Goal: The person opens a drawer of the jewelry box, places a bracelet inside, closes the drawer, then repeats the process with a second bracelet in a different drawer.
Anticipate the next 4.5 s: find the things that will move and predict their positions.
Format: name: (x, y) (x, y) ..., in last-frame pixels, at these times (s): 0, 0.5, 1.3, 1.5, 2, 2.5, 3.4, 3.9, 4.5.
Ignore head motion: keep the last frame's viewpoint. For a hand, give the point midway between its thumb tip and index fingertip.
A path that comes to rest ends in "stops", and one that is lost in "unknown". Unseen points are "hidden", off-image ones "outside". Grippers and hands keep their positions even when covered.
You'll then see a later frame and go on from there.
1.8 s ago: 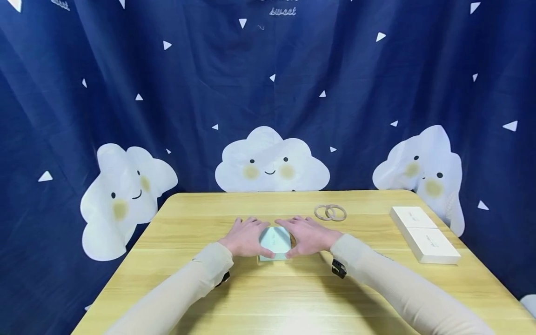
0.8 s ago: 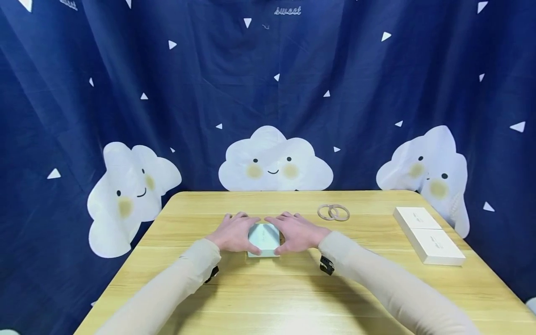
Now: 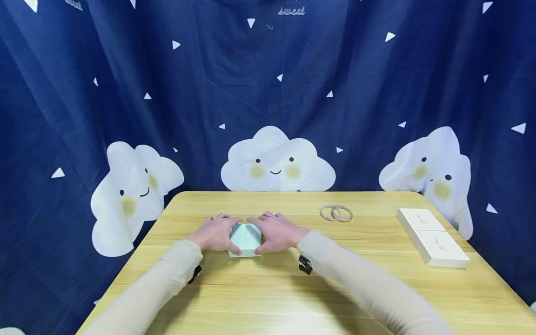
mint green jewelry box: (245, 239) (238, 239) stops
left hand: (241, 237) (233, 238) (229, 238) (229, 238) (230, 238) (236, 226) (237, 220) stops
right hand: (248, 237) (240, 238) (236, 239) (237, 239) (239, 239) (244, 238) (278, 236) (294, 238) (313, 239)

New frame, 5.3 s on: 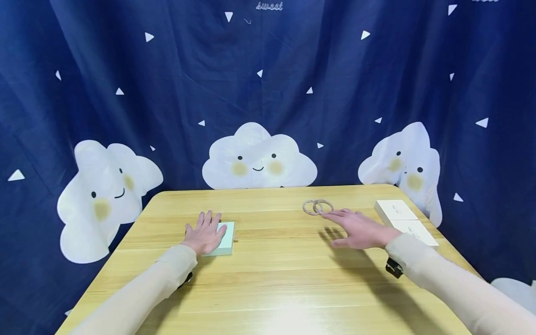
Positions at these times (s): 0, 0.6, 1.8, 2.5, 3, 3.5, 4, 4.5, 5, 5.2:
right hand: (326, 229) (353, 227) (387, 225) (388, 227) (392, 230) (393, 235) (401, 240) stops

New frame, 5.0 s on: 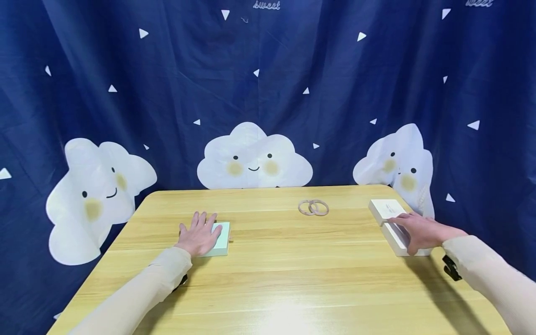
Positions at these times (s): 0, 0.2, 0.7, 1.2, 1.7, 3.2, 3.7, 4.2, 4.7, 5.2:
white jewelry box with pink drawer: (405, 238) (405, 238) (395, 233) (381, 229) (368, 225) (320, 222) (306, 223) (296, 227) (286, 230) (279, 232)
right hand: (397, 240) (396, 239) (387, 233) (374, 228) (359, 225) (311, 223) (298, 225) (286, 229) (275, 231) (270, 234)

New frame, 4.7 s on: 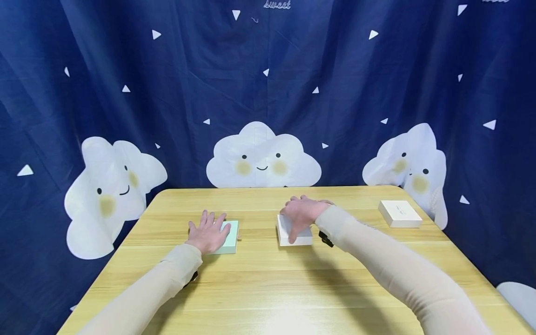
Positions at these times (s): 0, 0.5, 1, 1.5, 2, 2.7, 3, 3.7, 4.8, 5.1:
right hand: (284, 231) (278, 233) (276, 236) (276, 237) (274, 232) (290, 228) (297, 228) (306, 231) stops

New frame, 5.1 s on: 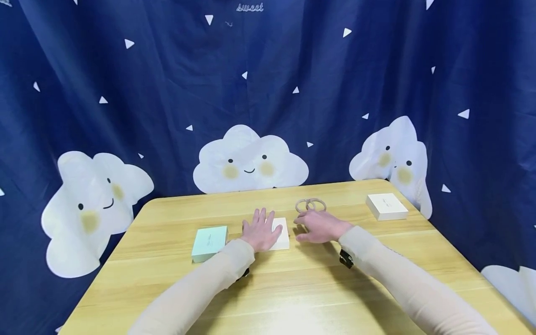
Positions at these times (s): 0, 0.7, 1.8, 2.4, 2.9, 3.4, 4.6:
right hand: (294, 231) (288, 234) (290, 235) (292, 235) (294, 234) (296, 234) (310, 234)

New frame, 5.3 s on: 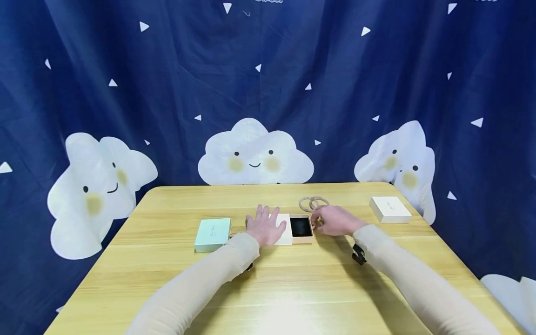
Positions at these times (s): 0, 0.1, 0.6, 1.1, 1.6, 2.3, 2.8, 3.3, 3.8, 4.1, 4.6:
silver bangle bracelet: (319, 203) (319, 203) (319, 203) (319, 203) (318, 204) (318, 203) (319, 203) (319, 204) (316, 206) (314, 208) (312, 214)
right hand: (314, 228) (314, 224) (315, 213) (314, 206) (313, 207) (313, 207) (314, 204) (315, 205) (312, 209) (310, 212) (306, 219)

